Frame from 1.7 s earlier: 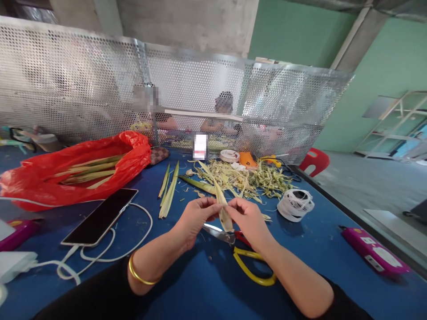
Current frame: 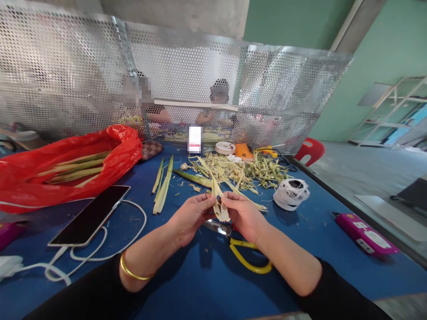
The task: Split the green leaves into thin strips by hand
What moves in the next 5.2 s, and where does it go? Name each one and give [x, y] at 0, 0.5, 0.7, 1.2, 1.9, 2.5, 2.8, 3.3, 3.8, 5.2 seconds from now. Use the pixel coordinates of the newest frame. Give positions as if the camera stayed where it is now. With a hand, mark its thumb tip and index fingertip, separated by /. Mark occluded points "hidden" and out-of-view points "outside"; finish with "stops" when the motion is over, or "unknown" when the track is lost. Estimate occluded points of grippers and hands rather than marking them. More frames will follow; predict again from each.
pale green leaf strip: [218, 196] [217, 190] [217, 190] [215, 191] [221, 192] [214, 191] [219, 190] [220, 195] [220, 219] [241, 213]
left hand: [220, 197]/[218, 204] [217, 196]/[214, 202] [216, 196]/[214, 202] [217, 196]/[214, 201] [221, 195]/[214, 204] [220, 195]/[214, 204] [216, 192]/[210, 202] [222, 202]/[216, 210] [224, 201]/[219, 213] [218, 194]/[216, 203]
right hand: [221, 199]/[223, 203] [220, 200]/[220, 203] [221, 201]/[222, 204] [221, 198]/[226, 207] [214, 209]/[217, 214] [213, 205]/[218, 213] [227, 195]/[238, 208] [220, 196]/[225, 205] [218, 204]/[223, 217] [225, 201]/[234, 213]

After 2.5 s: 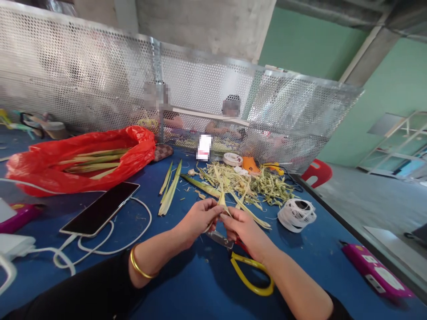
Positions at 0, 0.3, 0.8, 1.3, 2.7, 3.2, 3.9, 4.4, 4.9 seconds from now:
pale green leaf strip: [222, 200] [227, 199] [228, 204] [226, 229] [247, 226] [264, 236] [239, 223] [231, 229] [229, 216]
pale green leaf strip: hidden hidden hidden hidden [202, 242] [195, 236] [201, 254] [202, 251] [201, 245]
left hand: [228, 205]/[220, 213] [224, 201]/[216, 211] [229, 212]/[222, 220] [232, 211]/[225, 223] [226, 203]/[223, 212] [210, 193]/[208, 200] [236, 214]/[231, 224] [237, 221]/[228, 226] [232, 215]/[224, 217]
right hand: [220, 213]/[224, 223] [235, 206]/[245, 220] [227, 206]/[231, 216] [226, 213]/[229, 227] [232, 212]/[241, 225] [246, 207]/[253, 219] [241, 198]/[242, 206] [238, 200]/[236, 204] [229, 209]/[230, 215]

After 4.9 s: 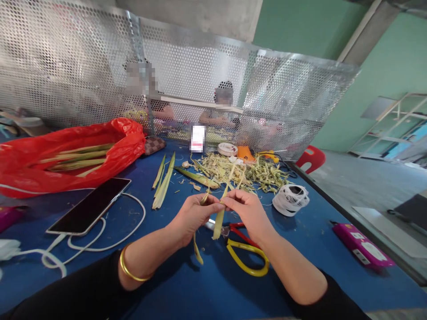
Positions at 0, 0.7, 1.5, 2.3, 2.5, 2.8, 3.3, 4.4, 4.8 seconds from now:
pale green leaf strip: [222, 206] [218, 201] [217, 197] [207, 196] [209, 200] [211, 206] [210, 203] [211, 207] [204, 200]
pale green leaf strip: [195, 236] [194, 232] [194, 233] [191, 226] [190, 229] [187, 240] [179, 249] [177, 246] [182, 230]
left hand: [225, 204]/[218, 207] [222, 197]/[215, 203] [217, 194]/[212, 201] [211, 189]/[206, 197] [214, 190]/[208, 197] [218, 197]/[213, 203] [219, 215]/[212, 216] [216, 219]/[213, 221] [207, 195]/[203, 199]
right hand: [222, 199]/[223, 205] [219, 204]/[222, 208] [231, 193]/[231, 199] [265, 171]/[264, 175] [266, 167]/[265, 161] [226, 180]/[222, 175] [227, 176]/[224, 183] [231, 175]/[228, 181] [264, 166]/[259, 171]

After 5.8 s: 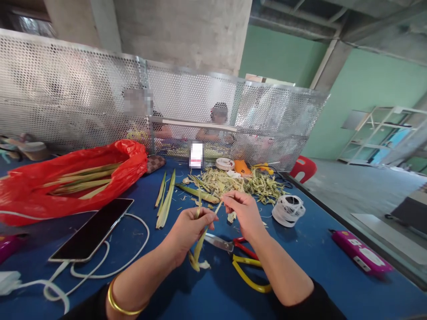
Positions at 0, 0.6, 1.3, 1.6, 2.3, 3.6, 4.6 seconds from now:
pale green leaf strip: [208, 226] [190, 233] [188, 231] [190, 233] [191, 237] [191, 235] [207, 241]
pale green leaf strip: [191, 249] [183, 233] [182, 229] [184, 230] [185, 233] [184, 234] [187, 261]
scissors with red and yellow handles: [240, 255] [239, 255] [249, 241] [243, 234] [238, 227] [223, 242] [223, 249]
left hand: [219, 213]/[217, 221] [205, 203]/[204, 210] [200, 199]/[200, 206] [203, 203]/[203, 208] [206, 207]/[205, 214] [203, 202]/[205, 209] [221, 215]/[221, 239]
right hand: [223, 198]/[223, 202] [257, 259]/[241, 237] [250, 254]/[240, 227] [236, 246]/[236, 223] [231, 237]/[233, 216] [228, 249]/[226, 233] [210, 194]/[208, 197]

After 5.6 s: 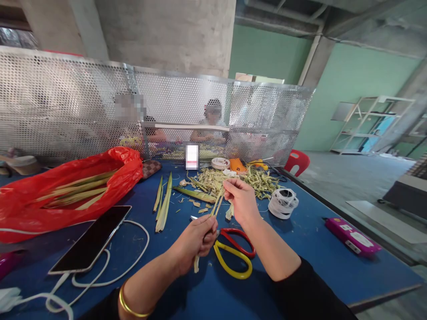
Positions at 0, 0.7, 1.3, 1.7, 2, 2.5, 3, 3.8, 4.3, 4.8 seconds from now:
pale green leaf strip: [216, 213] [180, 201] [180, 203] [185, 203] [190, 197] [188, 197] [185, 197] [187, 202] stops
left hand: [217, 215]/[213, 230] [183, 188]/[182, 194] [183, 189]/[183, 197] [186, 191]/[189, 200] [194, 194]/[200, 199] [196, 195]/[201, 204] [196, 194]/[200, 200] [196, 196]/[198, 204] stops
right hand: [223, 182]/[226, 185] [186, 226]/[190, 233] [187, 219]/[188, 232] [184, 227]/[191, 236] [191, 220]/[197, 230] [196, 219]/[200, 225] [195, 213]/[201, 224] [201, 215]/[203, 225] [195, 217]/[201, 229] [201, 216]/[203, 226]

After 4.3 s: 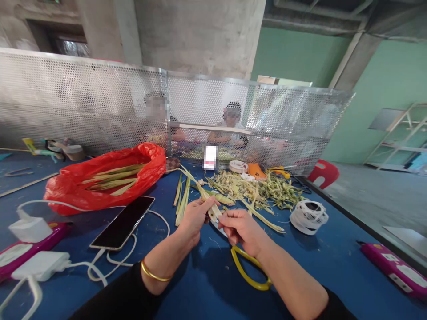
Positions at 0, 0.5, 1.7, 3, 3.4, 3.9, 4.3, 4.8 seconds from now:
pale green leaf strip: [208, 201] [208, 201] [210, 200] [202, 215] [204, 234] [213, 246] [213, 246] [218, 239]
pale green leaf strip: hidden hidden hidden [195, 219] [199, 238] [206, 250] [209, 249] [216, 240]
left hand: [217, 195]/[218, 205] [218, 195]/[219, 205] [219, 198]/[224, 206] [194, 182]/[195, 186] [217, 196]/[216, 204] [235, 209]/[233, 223] [234, 207]/[236, 218] [225, 201]/[226, 208]
right hand: [217, 216]/[221, 228] [222, 216]/[224, 226] [214, 212]/[215, 229] [219, 230]/[213, 240] [224, 210]/[220, 211] [233, 201]/[233, 207] [232, 202]/[236, 211] [260, 186]/[259, 193]

